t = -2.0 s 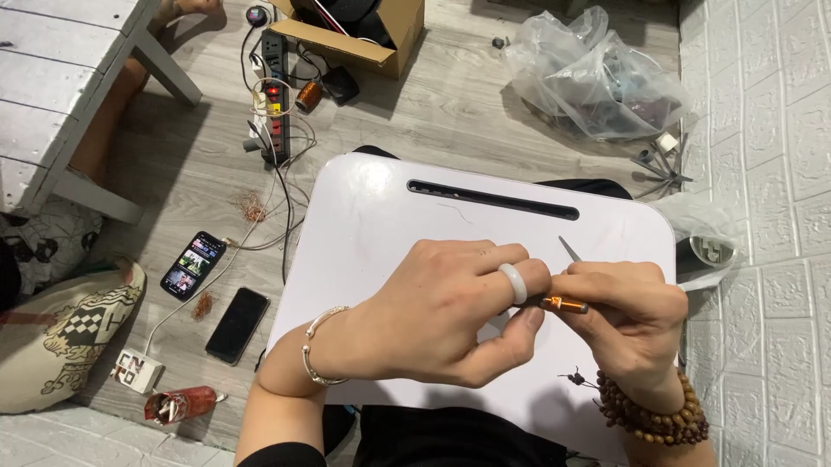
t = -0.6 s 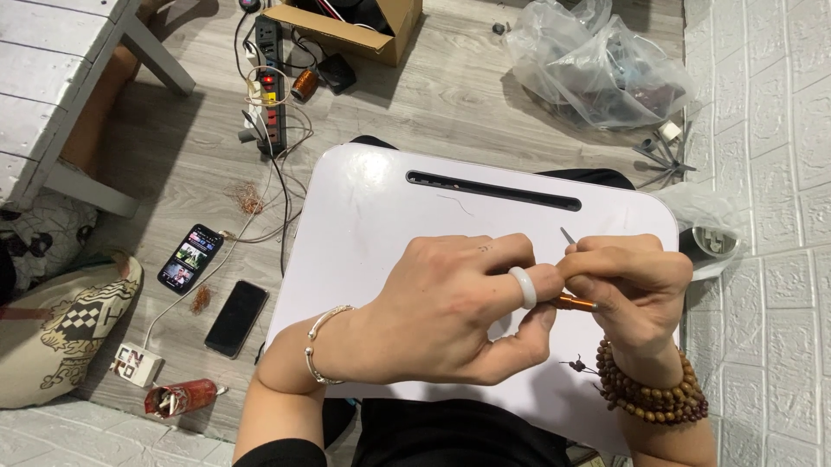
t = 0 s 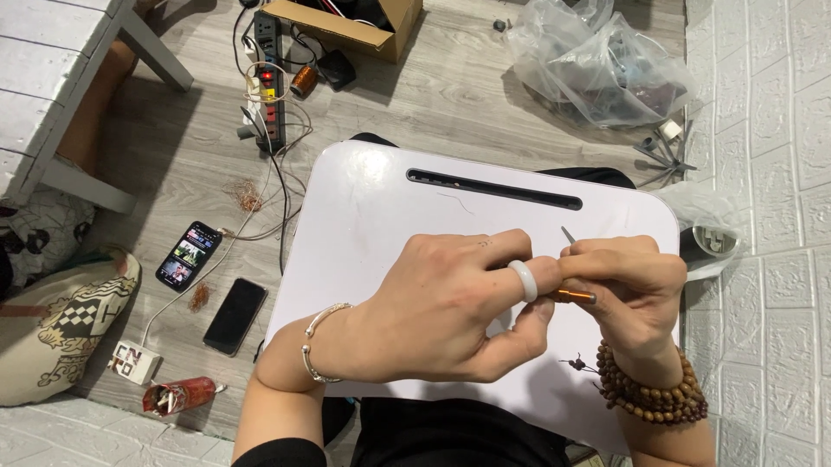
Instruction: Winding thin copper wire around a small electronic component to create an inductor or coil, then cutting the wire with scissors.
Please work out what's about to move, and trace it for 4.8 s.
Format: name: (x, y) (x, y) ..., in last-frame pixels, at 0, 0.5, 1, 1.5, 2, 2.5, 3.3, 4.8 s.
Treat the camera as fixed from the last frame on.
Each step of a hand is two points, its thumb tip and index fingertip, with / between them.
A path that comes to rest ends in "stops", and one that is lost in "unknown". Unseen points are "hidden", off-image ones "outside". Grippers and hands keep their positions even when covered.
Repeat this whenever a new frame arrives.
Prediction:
copper-wound coil component with metal shaft: (565, 296) (564, 299) (566, 299) (557, 298) (563, 309) (557, 308) (562, 316) (555, 334)
left hand: (533, 306)/(556, 283) (532, 308)/(549, 293) (535, 306)/(548, 295) (524, 309)/(549, 294) (532, 314)/(562, 295) (527, 312)/(546, 292) (530, 322)/(545, 304) (530, 336)/(545, 322)
right hand: (568, 292)/(556, 283) (566, 294)/(556, 285) (567, 295)/(558, 284) (566, 296)/(555, 287) (568, 295)/(560, 294) (565, 299)/(557, 291) (565, 302)/(559, 299) (555, 320)/(552, 313)

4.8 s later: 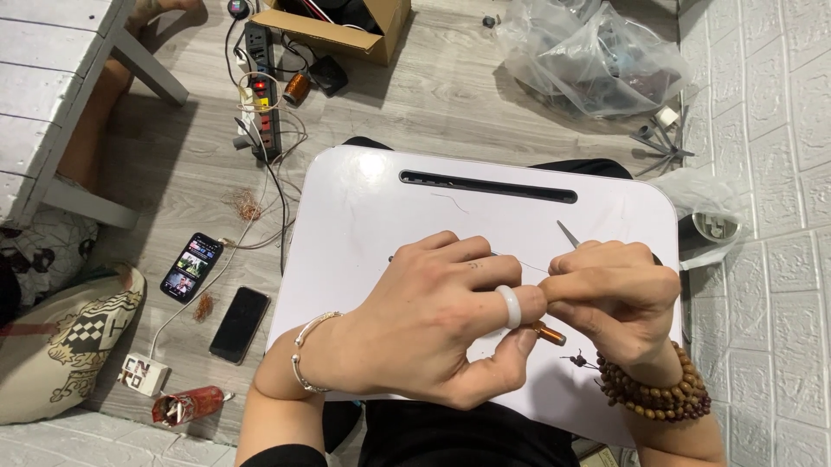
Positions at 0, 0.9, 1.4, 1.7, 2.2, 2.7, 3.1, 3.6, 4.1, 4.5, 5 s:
copper-wound coil component with metal shaft: (543, 331) (543, 329) (534, 308) (526, 282) (473, 287) (345, 308) (350, 281) (382, 303) (281, 246) (396, 171) (432, 249)
left hand: (518, 334)/(533, 319) (517, 343)/(526, 323) (510, 319)/(517, 317) (509, 298)/(514, 300) (459, 291)/(466, 296) (348, 318)/(356, 322) (352, 288)/(366, 294) (382, 306)/(389, 315) (300, 211)/(307, 229) (426, 143)/(423, 157) (585, 276)/(576, 276)
right hand: (547, 316)/(544, 310) (547, 314)/(542, 308) (546, 311)/(538, 302) (540, 296)/(538, 289) (503, 254)/(497, 250) (461, 221)/(453, 219) (485, 211)/(481, 211) (514, 298)/(516, 293) (488, 299)/(490, 285) (474, 298)/(482, 244) (474, 328)/(486, 280)

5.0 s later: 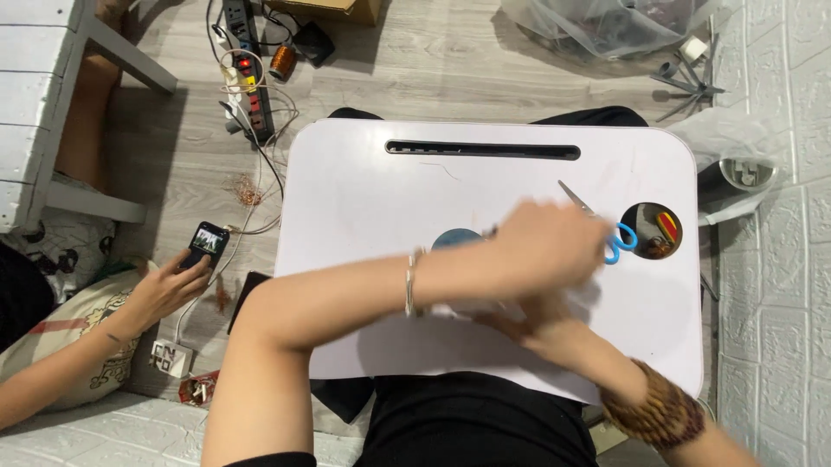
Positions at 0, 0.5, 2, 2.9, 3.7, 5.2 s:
copper-wound coil component with metal shaft: (424, 234) (475, 341) (425, 293) (425, 289) (421, 295) (444, 298)
blue spool of copper wire: (456, 241) (456, 241) (462, 306) (469, 265) (469, 260) (491, 337)
left hand: (592, 254)/(583, 253) (465, 351)/(465, 344) (445, 308)/(440, 280) (438, 301)/(448, 281) (424, 302)/(432, 292) (434, 326)/(450, 300)
right hand: (474, 313)/(484, 262) (513, 303)/(514, 244) (475, 301)/(466, 281) (479, 290)/(458, 244) (480, 283)/(470, 236) (535, 334)/(514, 333)

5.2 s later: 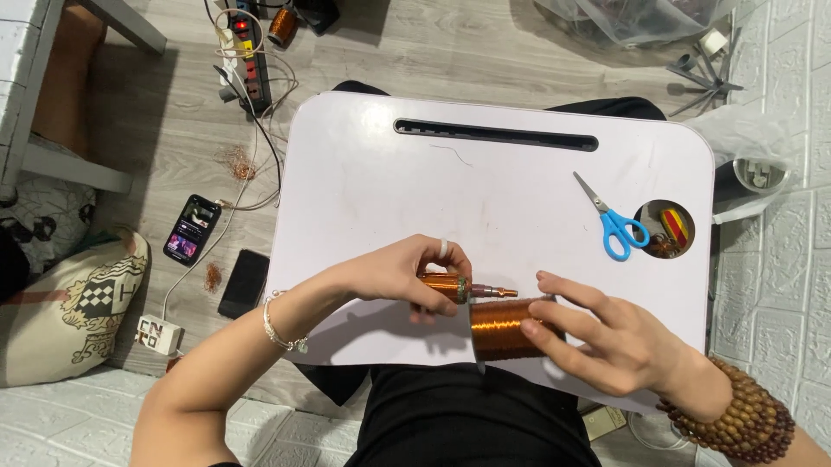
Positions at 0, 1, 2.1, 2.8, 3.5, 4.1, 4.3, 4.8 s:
copper-wound coil component with metal shaft: (454, 287) (445, 273) (456, 253) (463, 294) (454, 268) stops
blue spool of copper wire: (506, 330) (490, 302) (492, 252) (504, 233) (518, 249) (516, 276) (517, 293) (509, 308)
left hand: (445, 315)/(461, 289) (444, 303)/(451, 264) (458, 271)/(466, 246) (474, 318)/(483, 266) (450, 284)/(455, 257) (462, 275)/(461, 279) (465, 265)/(460, 278) (450, 246)/(457, 263)
right hand: (547, 326)/(527, 325) (526, 290)/(504, 295) (506, 271)/(505, 232) (505, 258)/(516, 208) (518, 271)/(524, 224) (522, 301)/(527, 248) (526, 313)/(525, 262) (523, 323)/(516, 277)

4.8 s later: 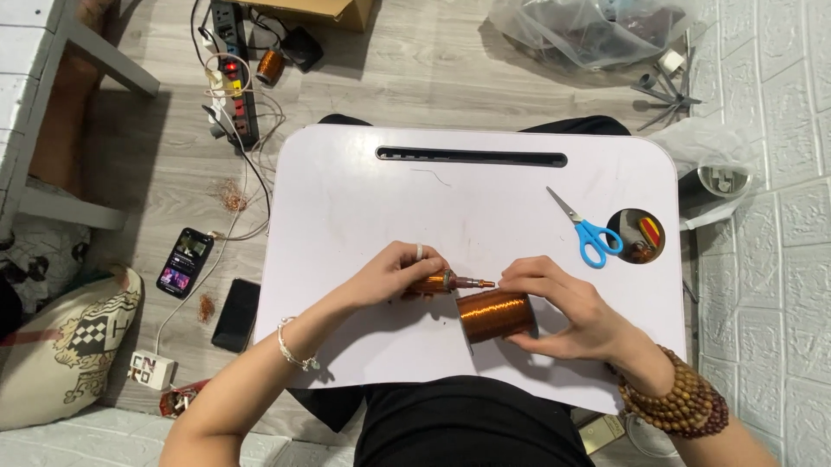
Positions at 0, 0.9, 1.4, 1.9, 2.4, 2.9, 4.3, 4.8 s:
copper-wound coil component with metal shaft: (440, 282) (435, 278) (434, 273) (454, 291) (458, 295) (447, 308) (446, 288) (452, 287)
blue spool of copper wire: (496, 315) (484, 300) (482, 275) (484, 267) (486, 260) (489, 262) (498, 301) (499, 293)
left hand: (438, 259)/(446, 276) (433, 293)/(437, 273) (433, 295)/(442, 258) (439, 303)/(453, 289) (448, 328)/(465, 278) (444, 320)/(457, 298) (455, 309)/(450, 276) (456, 297)/(459, 293)
right hand: (511, 330)/(500, 285) (490, 315)/(488, 276) (484, 297)/(488, 255) (489, 290)/(493, 245) (489, 287)/(493, 238) (495, 284)/(495, 237) (506, 318)/(507, 277) (504, 299)/(504, 260)

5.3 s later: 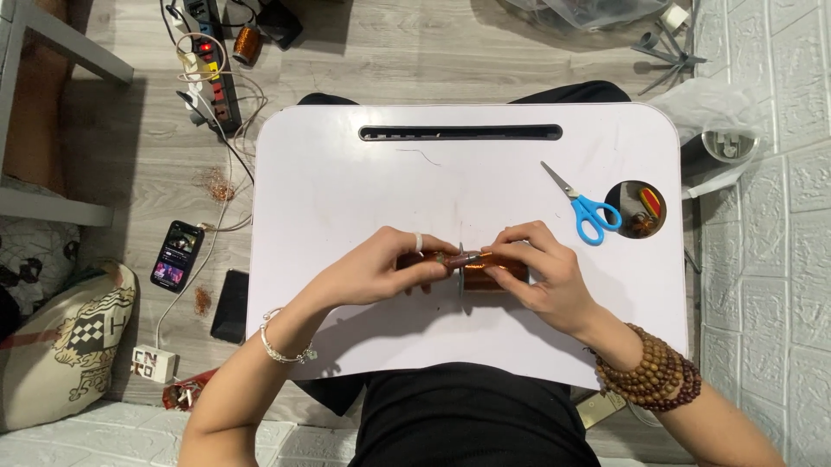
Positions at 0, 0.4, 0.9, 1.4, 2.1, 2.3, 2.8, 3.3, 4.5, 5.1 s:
copper-wound coil component with metal shaft: (441, 261) (438, 258) (437, 241) (432, 235) (428, 230) (433, 307) (418, 271) (430, 268) stops
blue spool of copper wire: (492, 274) (484, 267) (483, 244) (477, 248) (471, 311) (489, 235) (507, 250) (477, 259) (477, 236) (478, 233)
left hand: (439, 270)/(451, 258) (442, 273)/(452, 244) (454, 273)/(460, 227) (424, 221)/(455, 228) (432, 238)/(454, 231) (436, 324)/(446, 317) (428, 278)/(432, 279) (446, 294)/(438, 266) (436, 273)/(427, 258) (437, 279)/(422, 260)
right hand: (490, 267)/(486, 251) (475, 268)/(480, 229) (469, 248)/(482, 205) (473, 246)/(478, 201) (472, 338)/(478, 288) (479, 259)/(498, 221) (507, 292)/(500, 233) (493, 279)/(485, 231) (482, 256)/(487, 211) (483, 253)/(489, 207)

